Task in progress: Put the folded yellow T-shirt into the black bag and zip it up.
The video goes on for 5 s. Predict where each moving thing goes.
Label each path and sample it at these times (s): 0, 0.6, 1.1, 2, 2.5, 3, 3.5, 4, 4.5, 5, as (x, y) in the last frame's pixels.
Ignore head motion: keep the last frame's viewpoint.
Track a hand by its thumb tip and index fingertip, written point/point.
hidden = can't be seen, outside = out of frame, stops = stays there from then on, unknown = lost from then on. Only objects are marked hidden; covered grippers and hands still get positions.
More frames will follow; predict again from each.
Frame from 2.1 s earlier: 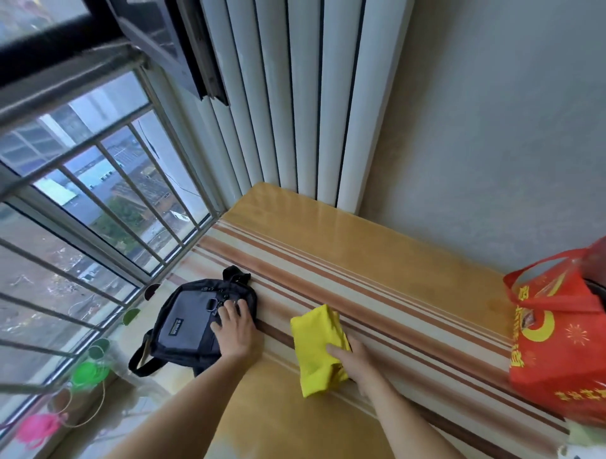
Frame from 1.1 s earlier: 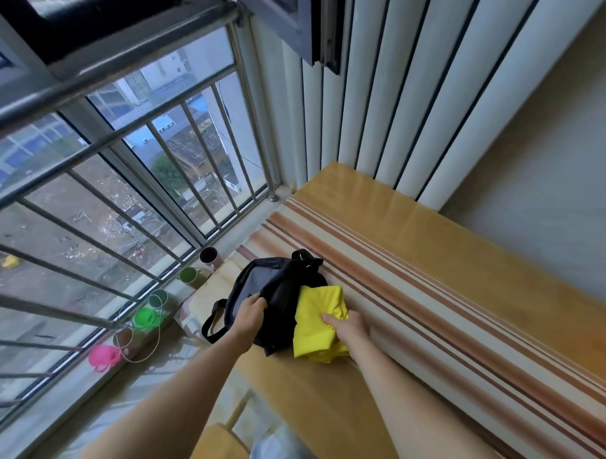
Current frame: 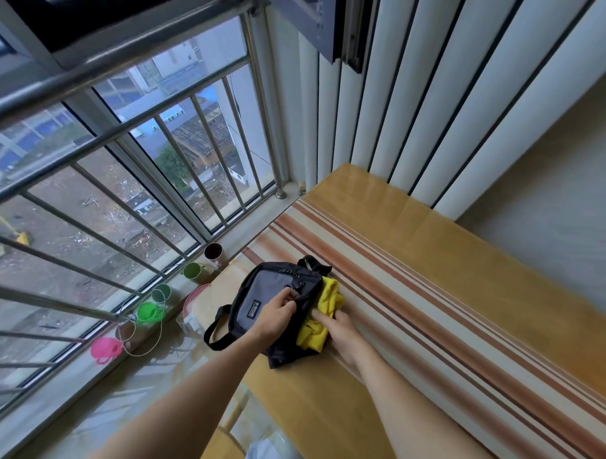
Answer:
folded yellow T-shirt: (320, 314) (314, 327) (311, 332) hidden hidden hidden hidden hidden hidden hidden
black shoulder bag: (276, 308) (279, 305) (279, 307) (281, 306) (293, 288) (294, 294) (292, 294) stops
left hand: (294, 307)/(298, 306) (297, 306)/(318, 285) (310, 303)/(318, 283) (314, 303)/(308, 274) (319, 298)/(309, 264) (313, 310)/(317, 278) (303, 339)/(320, 300) (297, 334)/(316, 300) (290, 331)/(315, 301) (331, 353)/(326, 328)
right hand: (310, 312)/(311, 312) (332, 312)/(316, 292) (335, 335)/(316, 302) (319, 308)/(331, 310) (336, 296)/(346, 305) (324, 338)/(337, 314) (323, 343)/(323, 344) (316, 341)/(321, 329) (340, 337)/(339, 341) (340, 323)/(335, 326)

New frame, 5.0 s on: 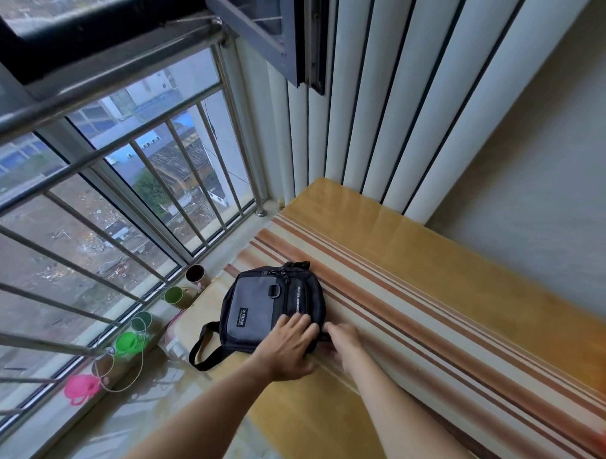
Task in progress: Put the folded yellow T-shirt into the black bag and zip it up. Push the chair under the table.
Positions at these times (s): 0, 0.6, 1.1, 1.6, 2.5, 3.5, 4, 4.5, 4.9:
black shoulder bag: (273, 307) (279, 321) (278, 324) (278, 321) stops
left hand: (317, 359)/(311, 336) (297, 377)/(297, 367) (306, 308)/(303, 281) (308, 320)/(305, 291) outside outside outside outside outside
right hand: (324, 330)/(319, 333) (335, 285)/(334, 285) (327, 276)/(324, 280) (355, 335)/(354, 337) outside outside outside outside outside

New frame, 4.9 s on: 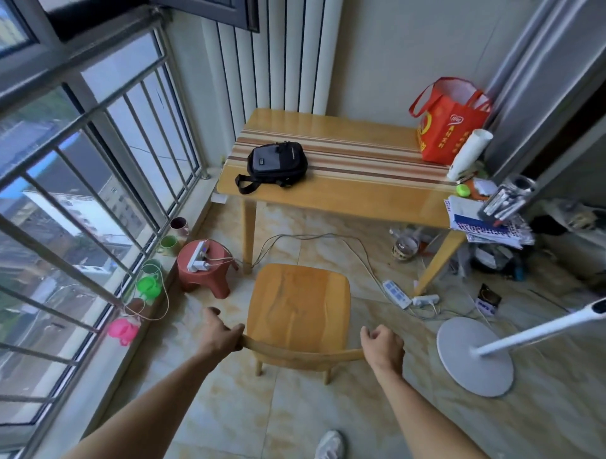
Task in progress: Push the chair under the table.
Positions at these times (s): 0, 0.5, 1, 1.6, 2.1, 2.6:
wooden chair: (299, 322) (316, 268) (315, 236) (315, 217) (322, 210) (325, 208)
left hand: (240, 328)/(222, 314) (261, 274)/(246, 263) (271, 231)/(257, 221) (278, 203)/(267, 194) (284, 192)/(274, 183) (286, 190)/(275, 183)
right hand: (365, 329)/(369, 343) (373, 274)/(375, 284) (369, 238)/(373, 246) (369, 210)/(371, 218) (372, 195)/(376, 203) (372, 193)/(375, 201)

